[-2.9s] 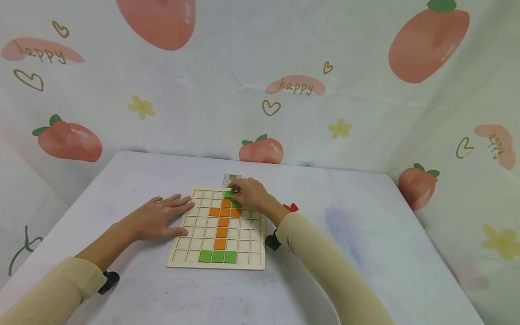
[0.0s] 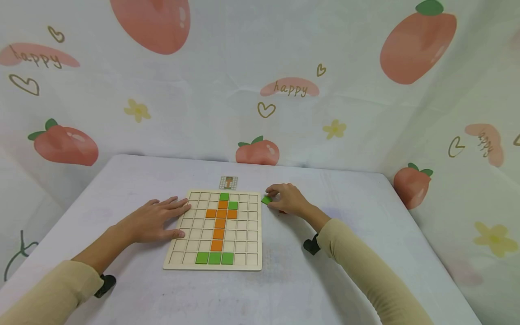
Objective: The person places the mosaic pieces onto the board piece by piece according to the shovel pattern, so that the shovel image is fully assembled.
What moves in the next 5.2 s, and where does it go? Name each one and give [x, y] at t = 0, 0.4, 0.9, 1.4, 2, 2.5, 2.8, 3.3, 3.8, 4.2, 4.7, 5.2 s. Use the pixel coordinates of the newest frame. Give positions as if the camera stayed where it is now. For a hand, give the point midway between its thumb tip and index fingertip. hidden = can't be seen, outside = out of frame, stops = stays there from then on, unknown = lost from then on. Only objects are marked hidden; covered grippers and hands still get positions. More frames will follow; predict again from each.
green square tile: [266, 200] [266, 199] [259, 194] [233, 195] [217, 203] [213, 204] stops
right hand: [264, 200] [264, 198] [256, 192] [229, 195] [213, 203] [209, 204] [209, 204] [208, 204] [221, 206] [254, 204] [279, 209] [285, 210]

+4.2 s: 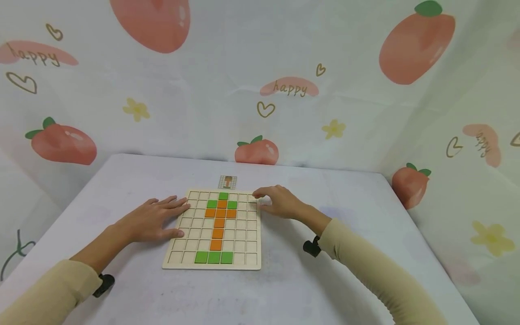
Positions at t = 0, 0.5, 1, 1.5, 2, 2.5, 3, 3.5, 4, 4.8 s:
red quarter-circle tile: [281, 209] [281, 209] [281, 209] [282, 208] [275, 206] [258, 199] [242, 195] [235, 194] stops
right hand: [253, 203] [278, 208] [284, 210] [277, 209] [269, 206] [251, 199] [235, 195] [229, 194] [227, 194] [233, 193]

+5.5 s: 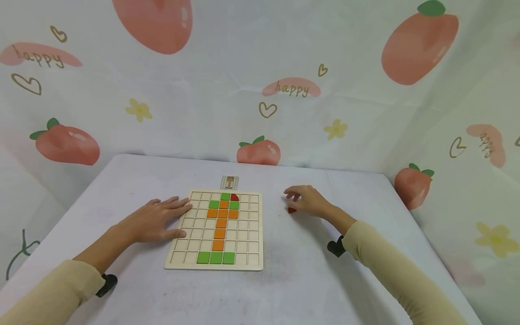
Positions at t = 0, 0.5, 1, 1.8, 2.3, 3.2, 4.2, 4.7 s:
red quarter-circle tile: [291, 210] [291, 209] [284, 204] [250, 194] [231, 193] [215, 194] stops
right hand: [284, 200] [289, 206] [279, 204] [244, 194] [223, 193] [208, 194] [211, 196] unknown

